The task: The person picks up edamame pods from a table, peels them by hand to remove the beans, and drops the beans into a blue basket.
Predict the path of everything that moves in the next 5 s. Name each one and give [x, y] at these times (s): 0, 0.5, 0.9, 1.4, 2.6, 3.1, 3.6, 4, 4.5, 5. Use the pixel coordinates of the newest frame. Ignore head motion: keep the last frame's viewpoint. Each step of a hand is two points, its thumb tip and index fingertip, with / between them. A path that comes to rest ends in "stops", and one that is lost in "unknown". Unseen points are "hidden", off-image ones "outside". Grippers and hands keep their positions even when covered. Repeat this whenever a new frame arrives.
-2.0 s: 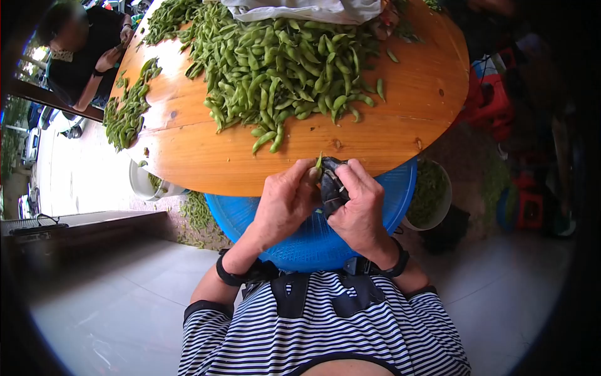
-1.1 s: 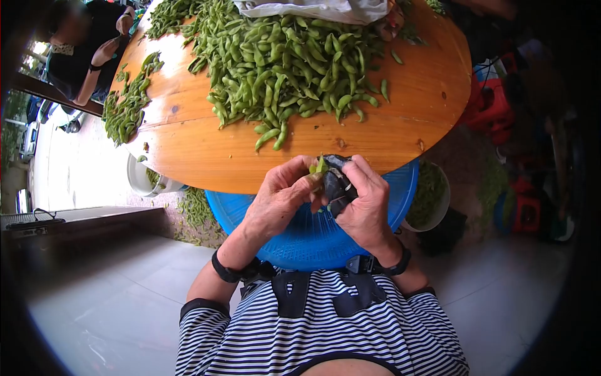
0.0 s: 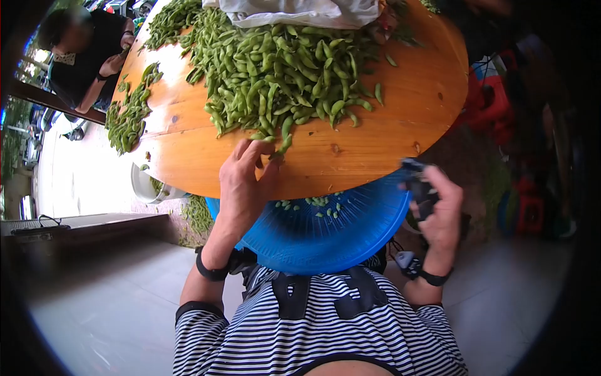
green edamame pod: [284, 147] [326, 173] [330, 195] [327, 186] [320, 169] [312, 185] [314, 176] [311, 172] [310, 172] [315, 165]
left hand: [276, 157]/[271, 151] [321, 189]/[316, 185] [312, 204]/[316, 187] [322, 188]/[323, 180] [320, 173]/[326, 175] [316, 182]/[325, 177] [311, 170]/[322, 178] [310, 169]/[322, 167] [311, 170]/[323, 168] [312, 170]/[322, 184]
right hand: [416, 194]/[408, 168] [338, 203]/[336, 197] [361, 199]/[344, 202] [348, 204]/[346, 193] [341, 189]/[342, 162] [336, 199]/[332, 184] [336, 194]/[333, 175] [331, 193]/[328, 171] [330, 194]/[327, 171] [341, 194]/[332, 164]

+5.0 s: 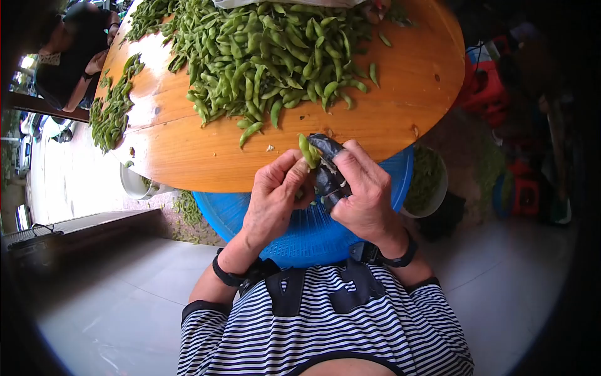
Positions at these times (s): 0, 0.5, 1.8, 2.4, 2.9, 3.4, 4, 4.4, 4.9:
green edamame pod: [250, 133] [250, 133] [317, 164] [319, 167] [308, 173] [316, 159] [323, 168] [313, 190] [376, 159]
left hand: [305, 158]/[316, 172] [309, 163]/[320, 162] [311, 169]/[314, 163] [314, 171]/[313, 176] [312, 174]/[318, 175] [307, 172]/[313, 175] [305, 167]/[311, 179] [303, 202]/[295, 202] [275, 166]/[298, 154]
right hand: [337, 182]/[326, 150] [329, 186]/[319, 154] [337, 186]/[336, 173] [324, 185]/[333, 170] [322, 195]/[318, 170] [347, 173]/[337, 168] [373, 195]/[317, 169] [333, 201]/[319, 181] [404, 190]/[381, 166]

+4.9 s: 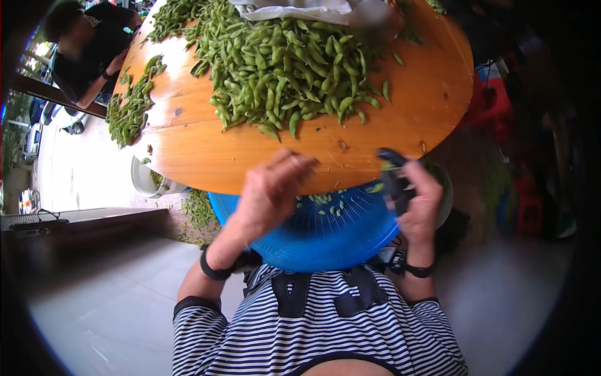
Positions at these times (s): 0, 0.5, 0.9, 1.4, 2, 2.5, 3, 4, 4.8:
green edamame pod: [270, 133] [303, 146] [330, 157] [334, 171] [325, 168] [439, 158] hidden hidden hidden
green edamame pod: [294, 123] [294, 123] [294, 123] [294, 123] [294, 123] [294, 123] [299, 120] [333, 190] [333, 175]
left hand: [292, 172]/[315, 162] [264, 136]/[270, 122] [321, 167]/[316, 163] [324, 170]/[322, 155] [327, 178]/[333, 155] [309, 185]/[326, 171] [289, 137]/[290, 124] [325, 192]/[326, 197] [327, 169]/[337, 184]
right hand: [411, 197]/[390, 177] [430, 186]/[425, 165] [354, 177]/[332, 176] [415, 191]/[331, 170] [343, 193]/[342, 176] [442, 181]/[446, 167] [401, 184]/[394, 162] [364, 199]/[356, 203] [347, 196]/[348, 181]

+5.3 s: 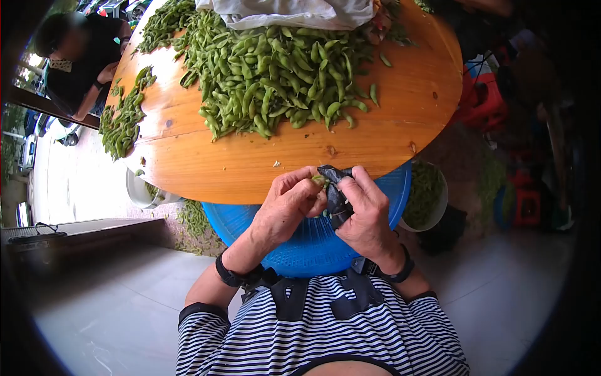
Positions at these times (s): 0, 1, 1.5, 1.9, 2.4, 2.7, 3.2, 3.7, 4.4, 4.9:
green edamame pod: [318, 180] [330, 183] hidden hidden hidden hidden hidden hidden hidden hidden
green edamame pod: hidden hidden hidden hidden hidden [308, 158] [328, 169] [324, 179] [317, 170] [326, 170]
left hand: [316, 184]/[328, 180] [325, 183]/[340, 181] [273, 147]/[268, 141] [260, 137]/[256, 133] [270, 158]/[271, 148] [297, 168]/[296, 161] [322, 180]/[316, 177] [333, 185]/[327, 166] [317, 176]/[328, 157] [323, 177]/[328, 174]
right hand: [335, 202]/[335, 181] [341, 203]/[347, 184] [469, 200]/[472, 171] [378, 180]/[374, 165] [350, 189]/[338, 161] [350, 187]/[342, 166] [339, 188]/[334, 182] [337, 196]/[335, 182] [329, 201]/[331, 171] [345, 184]/[345, 167]

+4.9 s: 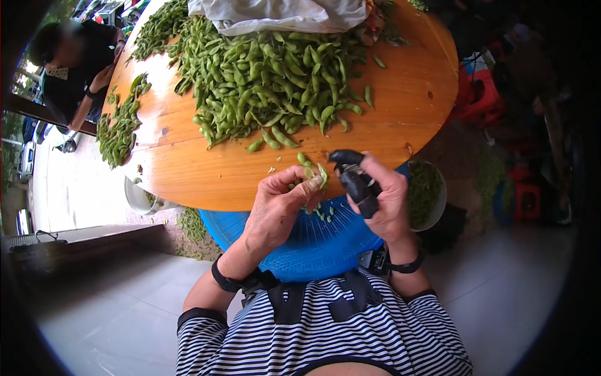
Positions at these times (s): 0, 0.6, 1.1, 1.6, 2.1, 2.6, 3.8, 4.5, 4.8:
green edamame pod: [320, 176] [311, 185] [308, 190] [326, 173] hidden hidden hidden hidden hidden
green edamame pod: [303, 160] [303, 160] [303, 160] [303, 160] [318, 166] [333, 172] [323, 177] [316, 179] [327, 182]
left hand: [317, 183]/[322, 180] [316, 180]/[318, 176] [311, 184]/[313, 182] [317, 185]/[320, 183] [293, 167]/[312, 154] [323, 175]/[323, 180] [324, 188]/[317, 183] [307, 179]/[320, 176] [321, 191]/[332, 184]
right hand: [339, 190]/[339, 172] [339, 194]/[335, 176] [340, 199]/[330, 182] [343, 188]/[354, 170] [460, 192]/[462, 175] [346, 192]/[341, 185] [334, 196]/[330, 189] [334, 203]/[332, 182] [347, 204]/[350, 185]

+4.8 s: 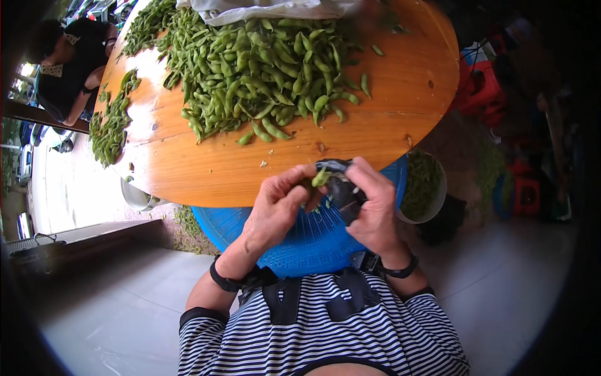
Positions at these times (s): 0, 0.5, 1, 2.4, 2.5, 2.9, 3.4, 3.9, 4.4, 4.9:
green edamame pod: [276, 130] [297, 145] [318, 162] [316, 161] [319, 166] [314, 172] [304, 178] [302, 173] [301, 169] [364, 165]
left hand: [314, 186]/[327, 179] [264, 132]/[276, 124] [311, 173]/[308, 172] [313, 179]/[311, 174] [313, 179]/[310, 175] [308, 180]/[305, 166] [303, 188]/[314, 174] [297, 173]/[317, 164] [293, 176]/[313, 159] [325, 206]/[341, 195]
right hand: [342, 200]/[345, 181] [444, 188]/[442, 162] [339, 191]/[334, 181] [336, 196]/[335, 191] [335, 201]/[336, 195] [348, 191]/[334, 201] [335, 205]/[326, 187] [321, 213]/[316, 182] [317, 201]/[317, 180] [374, 197]/[382, 188]

